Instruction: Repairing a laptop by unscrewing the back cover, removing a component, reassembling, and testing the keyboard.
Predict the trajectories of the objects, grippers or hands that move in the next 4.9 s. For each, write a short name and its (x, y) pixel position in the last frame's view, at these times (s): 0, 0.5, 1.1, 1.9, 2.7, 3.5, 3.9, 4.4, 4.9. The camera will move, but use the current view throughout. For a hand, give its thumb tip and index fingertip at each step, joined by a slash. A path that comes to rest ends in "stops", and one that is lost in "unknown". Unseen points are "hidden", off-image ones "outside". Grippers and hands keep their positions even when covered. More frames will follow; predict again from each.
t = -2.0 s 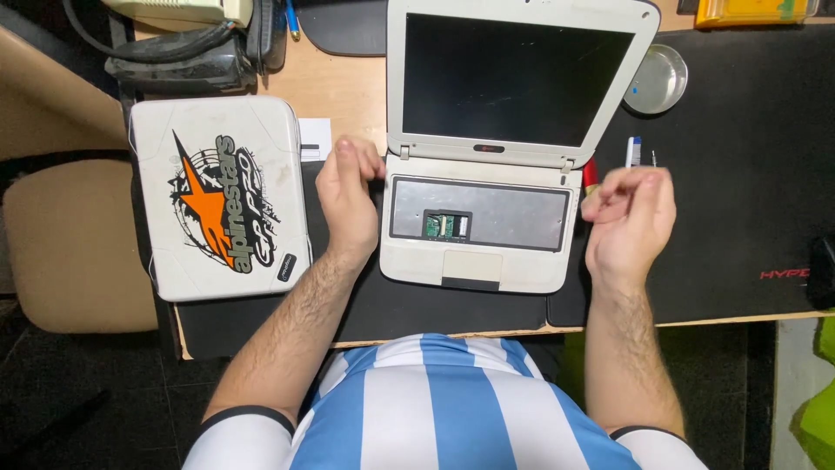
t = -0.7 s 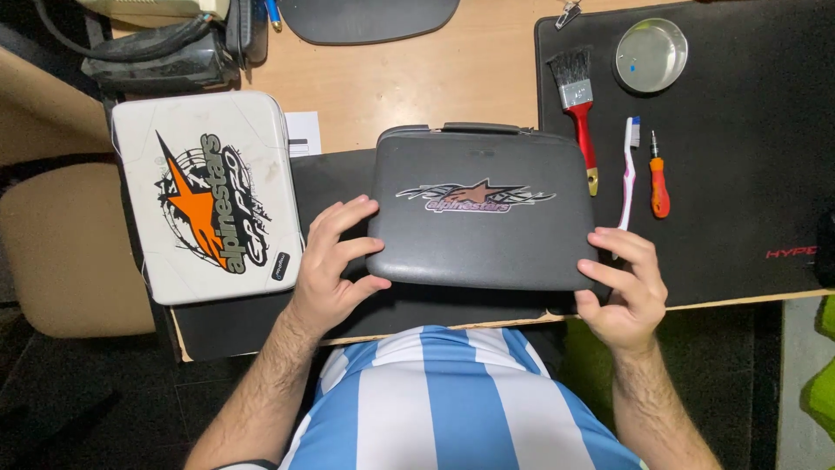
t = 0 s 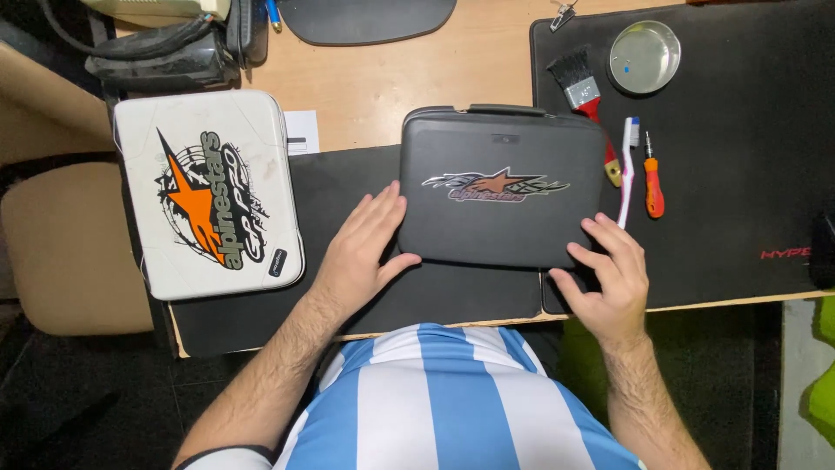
dark gray netbook with sticker: (502, 187) (530, 175) stops
white netbook with Alpinestars sticker: (209, 196) (209, 196) (217, 196) (292, 219) (301, 214) (263, 191) (254, 191) stops
left hand: (420, 257)/(405, 198) (340, 220)/(305, 188) (204, 219)/(147, 204) (285, 212)/(254, 167) (270, 319)/(276, 208) (137, 129)/(32, 130) (305, 263)/(276, 232) (311, 267)/(274, 244) (305, 266)/(278, 240)
right hand: (554, 261)/(570, 245) (446, 256)/(443, 241) (276, 221)/(300, 171) (393, 289)/(375, 268) (402, 273)/(395, 250) (385, 281)/(386, 273) (333, 285)/(317, 236) (328, 283)/(315, 221) (308, 292)/(298, 237)

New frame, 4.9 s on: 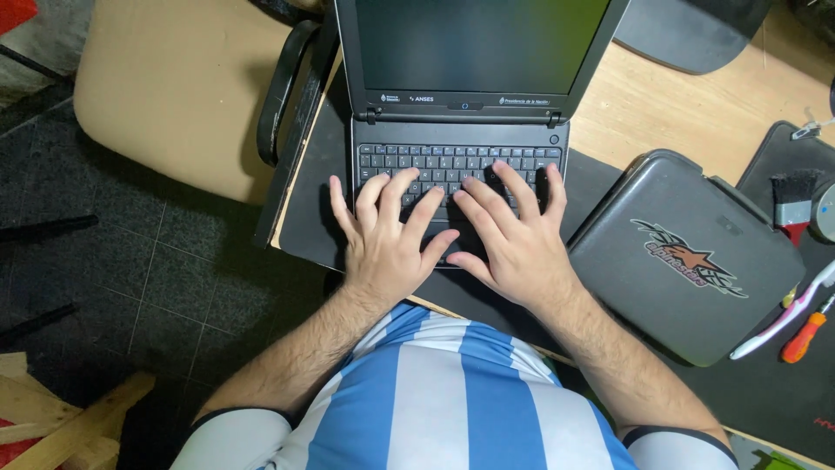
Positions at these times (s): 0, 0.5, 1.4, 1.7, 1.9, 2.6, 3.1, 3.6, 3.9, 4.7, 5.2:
white netbook with Alpinestars sticker: (461, 137) (461, 137) (461, 137) (461, 137) (461, 137) (461, 137) (461, 137) (461, 137) (461, 137) (461, 137) (476, 153)
left hand: (457, 231)/(440, 191) (460, 232)/(428, 177) (453, 229)/(417, 184) (455, 228)/(418, 182) (453, 231)/(419, 199) (457, 230)/(426, 181) (463, 231)/(435, 175) (462, 244)/(464, 186) (432, 236)/(411, 160) (312, 19)/outside (310, 91)/(333, 64)
right hand: (445, 257)/(458, 199) (458, 255)/(475, 207) (443, 255)/(455, 193) (456, 254)/(470, 212) (459, 248)/(484, 194) (454, 251)/(472, 215) (453, 257)/(472, 193) (437, 273)/(458, 192) (475, 246)/(513, 165) (643, 73)/(650, 27) (696, 107)/(656, 54)

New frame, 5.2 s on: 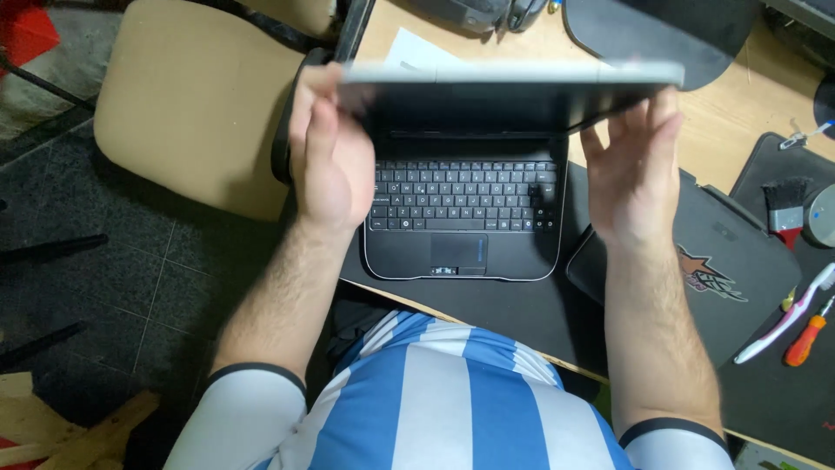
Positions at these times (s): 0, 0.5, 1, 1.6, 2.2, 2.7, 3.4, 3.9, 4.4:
dark gray netbook with sticker: (694, 274) (694, 274) (694, 274) (694, 274) (686, 262) (717, 249) (640, 93) (645, 66) (656, 67)
white netbook with Alpinestars sticker: (476, 163) (470, 202) (459, 202) (462, 218) (480, 227) stops
left hand: (324, 109)/(344, 85) (385, 263)/(355, 156) (381, 254)/(358, 169) (400, 215)/(388, 141) (599, 249)/(584, 199) (608, 212)/(606, 178) (537, 96)/(538, 31) (535, 91)/(533, 14) (411, 157)/(416, 119)
right hand: (677, 117)/(639, 71) (584, 278)/(574, 217) (545, 280)/(542, 239) (505, 323)/(521, 256) (708, 327)/(765, 313) (742, 325)/(809, 298) (688, 159)/(733, 115) (686, 125)/(742, 81) (570, 262)/(597, 208)

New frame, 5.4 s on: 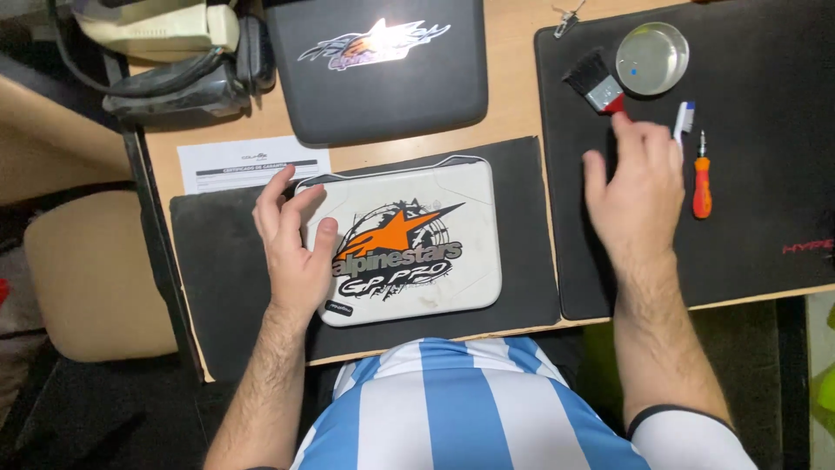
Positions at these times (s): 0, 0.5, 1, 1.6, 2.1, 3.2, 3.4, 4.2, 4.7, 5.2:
red-handled paintbrush: (618, 110) (543, 129) (524, 135) stops
white and pink toothbrush: (678, 146) (678, 146) (671, 174) (554, 141) (549, 146) stops
round metal tin: (651, 59) (651, 59) (651, 59) (651, 59) (649, 59) (607, 90) stops
metal nail clipper: (565, 22) (565, 22) (565, 22) (565, 22) (565, 22) (554, 38) (561, 36) (593, 97) stops
left hand: (328, 220)/(321, 192) (330, 206)/(325, 193) (346, 203)/(341, 190) (414, 211)/(410, 191) stops
right hand: (587, 160)/(607, 124) (540, 159)/(545, 138) (663, 189)/(686, 172) (557, 173)/(557, 151) (614, 101)/(665, 51) (573, 36)/(545, 26) (566, 33)/(561, 31) (621, 89)/(623, 75) (659, 49)/(697, 20) outside

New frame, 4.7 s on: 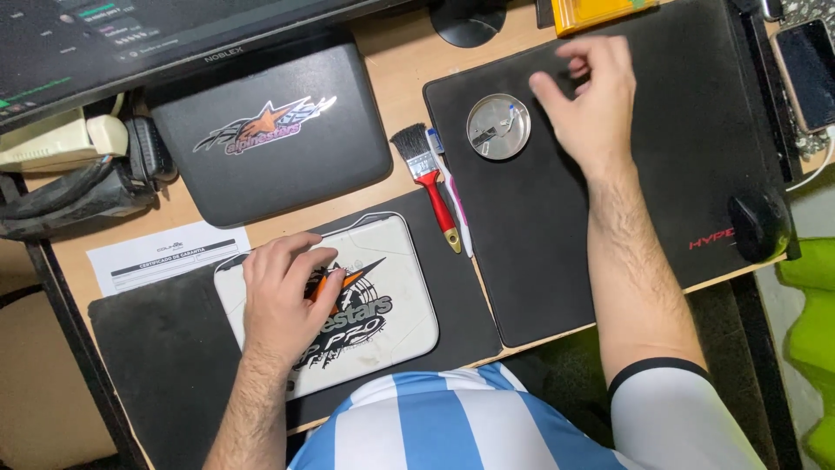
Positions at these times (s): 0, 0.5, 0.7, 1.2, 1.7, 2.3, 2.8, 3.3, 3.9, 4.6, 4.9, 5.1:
yellow screwdriver bit case: (604, 12) (593, 17) (602, 38) (526, 247) (517, 248) (517, 248) (517, 248) (517, 248) (517, 249) stops
orange and red screwdriver: (600, 197) (600, 197) (600, 197) (600, 197) (600, 197) (600, 197) (600, 197) (600, 197) (600, 197) (598, 186) (590, 214) (545, 262)
left hand: (337, 271)/(330, 255) (337, 272)/(330, 256) (337, 271)/(330, 255) (337, 270)/(330, 254) (339, 268)/(329, 253) (339, 269)/(329, 254) (339, 269)/(331, 254) (462, 306)/(449, 245) (474, 306)/(519, 203) (492, 359)/(502, 359) (451, 367)/(461, 370) (462, 355)/(463, 345)
right hand: (537, 81)/(561, 54) (558, 23)/outside (562, 65)/outside (524, 307)/(524, 229) (477, 88)/(471, 79) (459, 61)/(472, 69) (503, 102)/(511, 107) (560, 241)/(556, 233) (565, 255)/(543, 252) (589, 187)/(603, 171) (589, 203)/(598, 193) (551, 261)/(569, 239)

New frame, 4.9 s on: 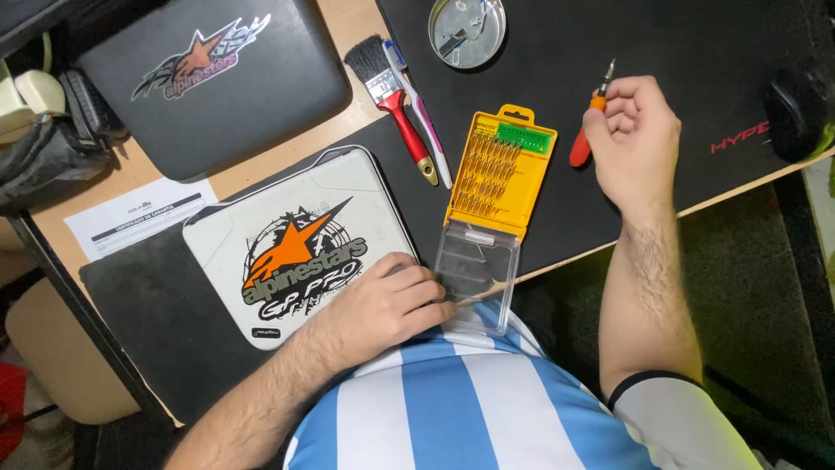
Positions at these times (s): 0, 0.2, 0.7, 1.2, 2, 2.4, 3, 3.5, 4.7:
orange and red screwdriver: (588, 127) (533, 186) (472, 259) (457, 259) (467, 261) (464, 255) (540, 210) (527, 193) (521, 192)
left hand: (439, 307)/(448, 310) (445, 294)/(448, 283) (472, 268)/(473, 251) (454, 268)/(455, 256) (463, 263)/(459, 252) (460, 262)/(456, 252) (436, 278)/(433, 272) (424, 312)/(423, 296) (506, 123)/(490, 124)
right hand: (591, 114)/(600, 102) (543, 185)/(564, 158) (515, 247)/(512, 239) (503, 180)/(504, 180) (475, 179)/(484, 182) (501, 182)/(495, 177) (568, 172)/(572, 166) (544, 149)/(545, 143) (547, 182)/(572, 137)

